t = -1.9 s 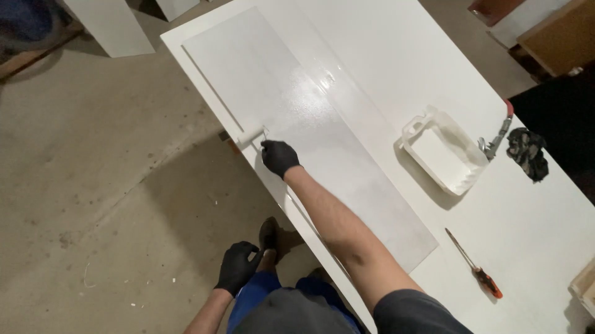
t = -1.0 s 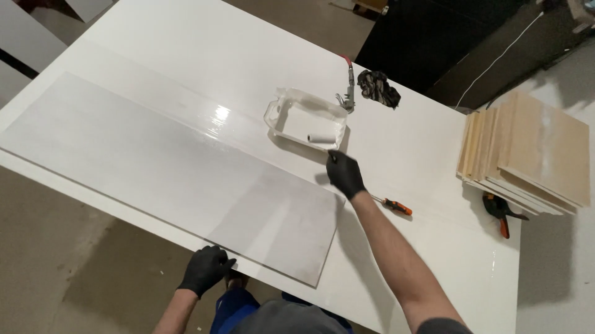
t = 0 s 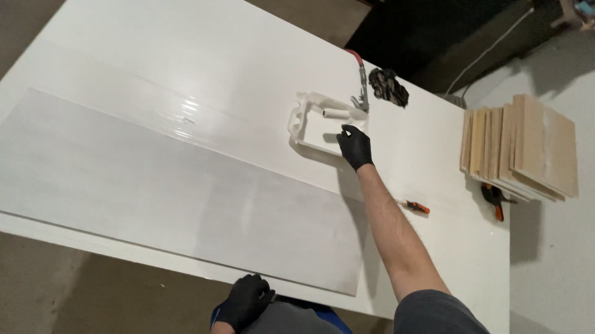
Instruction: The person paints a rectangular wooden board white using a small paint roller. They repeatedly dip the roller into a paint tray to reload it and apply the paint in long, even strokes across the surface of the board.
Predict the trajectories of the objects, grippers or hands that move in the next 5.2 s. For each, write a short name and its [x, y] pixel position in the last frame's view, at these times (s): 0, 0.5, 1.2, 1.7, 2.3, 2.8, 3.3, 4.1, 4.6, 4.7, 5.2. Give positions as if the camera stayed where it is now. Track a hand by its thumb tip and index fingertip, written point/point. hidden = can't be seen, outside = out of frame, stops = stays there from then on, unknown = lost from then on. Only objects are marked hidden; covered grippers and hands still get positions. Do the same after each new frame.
small white paint roller: [337, 114] [360, 247] [345, 291] [354, 279] [355, 294] [361, 287] [364, 284] [373, 211] [376, 288] [379, 292] [361, 283]
left hand: [273, 292]/[266, 295] [280, 292]/[275, 295] [271, 295]/[271, 295] [271, 297]/[269, 298] [270, 298]/[268, 298] [269, 296]/[272, 297] [272, 298]/[273, 303] [268, 296]/[270, 291] [267, 290]/[265, 281] [267, 291]/[265, 283] [285, 302]/[282, 303]
right hand: [342, 134]/[342, 128] [369, 280]/[370, 265] [337, 320]/[342, 305] [343, 304]/[347, 293] [350, 322]/[355, 308] [358, 311]/[358, 298] [363, 304]/[362, 292] [369, 232]/[370, 226] [378, 322]/[380, 311] [392, 318]/[390, 308] [381, 294]/[378, 289]

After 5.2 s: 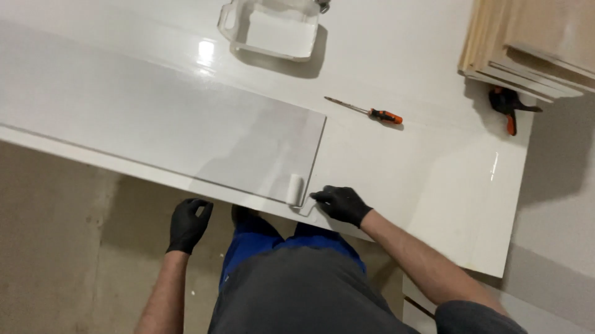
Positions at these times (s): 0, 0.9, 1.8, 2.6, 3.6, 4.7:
small white paint roller: [295, 191] [310, 195] [302, 191] [306, 197] [278, 174] [269, 165]
left hand: [212, 204]/[211, 205] [231, 213]/[231, 213] [219, 193]/[219, 195] [214, 194]/[213, 197] [194, 201]/[194, 197] [192, 196]/[193, 192]
right hand: [316, 203]/[314, 198] [330, 209]/[324, 204] [325, 200]/[317, 195] [326, 220]/[322, 212] [265, 191]/[274, 186] [254, 184]/[265, 181]

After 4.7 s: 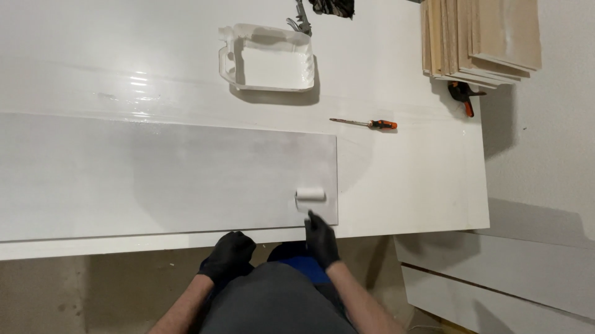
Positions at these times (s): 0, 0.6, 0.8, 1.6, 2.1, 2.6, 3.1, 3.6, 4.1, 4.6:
small white paint roller: [310, 194] [302, 173] [300, 147] [295, 214] [299, 217] [316, 213] [327, 198] [333, 166] [349, 220] [276, 213]
left hand: [256, 248]/[250, 243] [254, 246]/[249, 241] [254, 245]/[249, 241] [253, 246]/[248, 240] [253, 247]/[249, 242] [254, 248]/[250, 242] [254, 247]/[251, 241] [255, 247]/[253, 240] [256, 248]/[254, 241] [260, 256]/[256, 254]
right hand: [305, 216]/[308, 209] [297, 197]/[300, 189] [294, 174]/[297, 166] [287, 261]/[283, 242] [295, 243]/[297, 233] [313, 231]/[315, 220] [325, 220]/[326, 212] [329, 189]/[331, 182] [370, 236]/[366, 229] [302, 220]/[295, 214]

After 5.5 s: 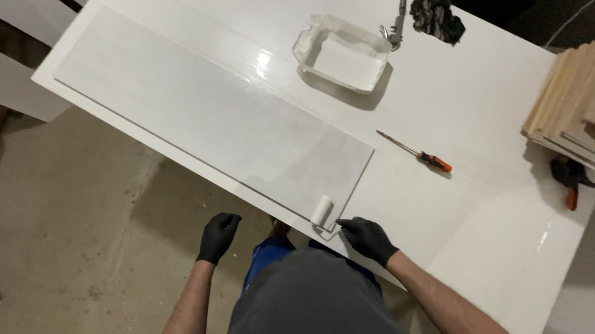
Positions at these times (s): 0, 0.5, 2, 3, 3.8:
small white paint roller: [323, 212] [287, 177] [356, 177] [365, 151] [375, 147]
left hand: [240, 218]/[236, 218] [248, 209]/[246, 211] [253, 194]/[245, 202] stops
right hand: [343, 230]/[336, 222] [306, 192]/[302, 186] [378, 194]/[373, 188] [383, 167]/[382, 161] [395, 165]/[392, 157]

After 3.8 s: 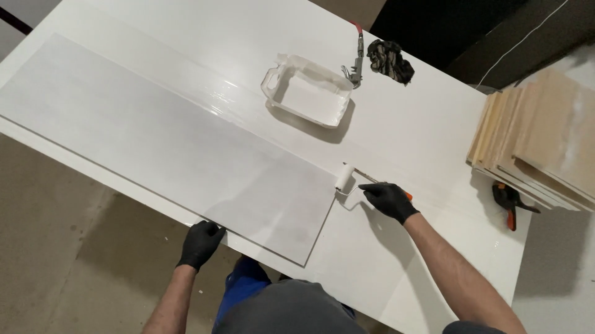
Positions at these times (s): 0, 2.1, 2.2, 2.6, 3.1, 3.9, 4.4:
small white paint roller: [344, 177] [98, 56] [136, 73] [285, 156] [289, 173] [23, 61] [120, 101]
right hand: [363, 194]/[360, 187] [117, 61]/[120, 63] [155, 80]/[156, 81] [303, 167]/[299, 163] [308, 188]/[302, 181] [43, 67]/[47, 68] [134, 113]/[132, 107]

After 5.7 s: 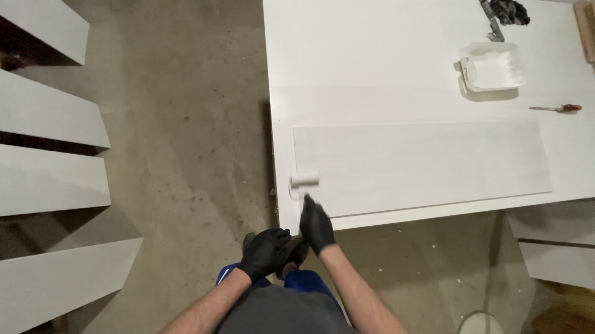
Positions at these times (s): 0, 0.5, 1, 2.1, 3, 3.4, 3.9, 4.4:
small white paint roller: [304, 181] [300, 146] [302, 127] [329, 135] [353, 170] [367, 199] [379, 204] [387, 200]
right hand: [303, 212]/[307, 193] [303, 169]/[301, 161] [305, 152]/[304, 146] [333, 158]/[332, 152] [354, 189]/[353, 180] [370, 219]/[368, 209] [382, 223]/[379, 212] [390, 219]/[387, 208]

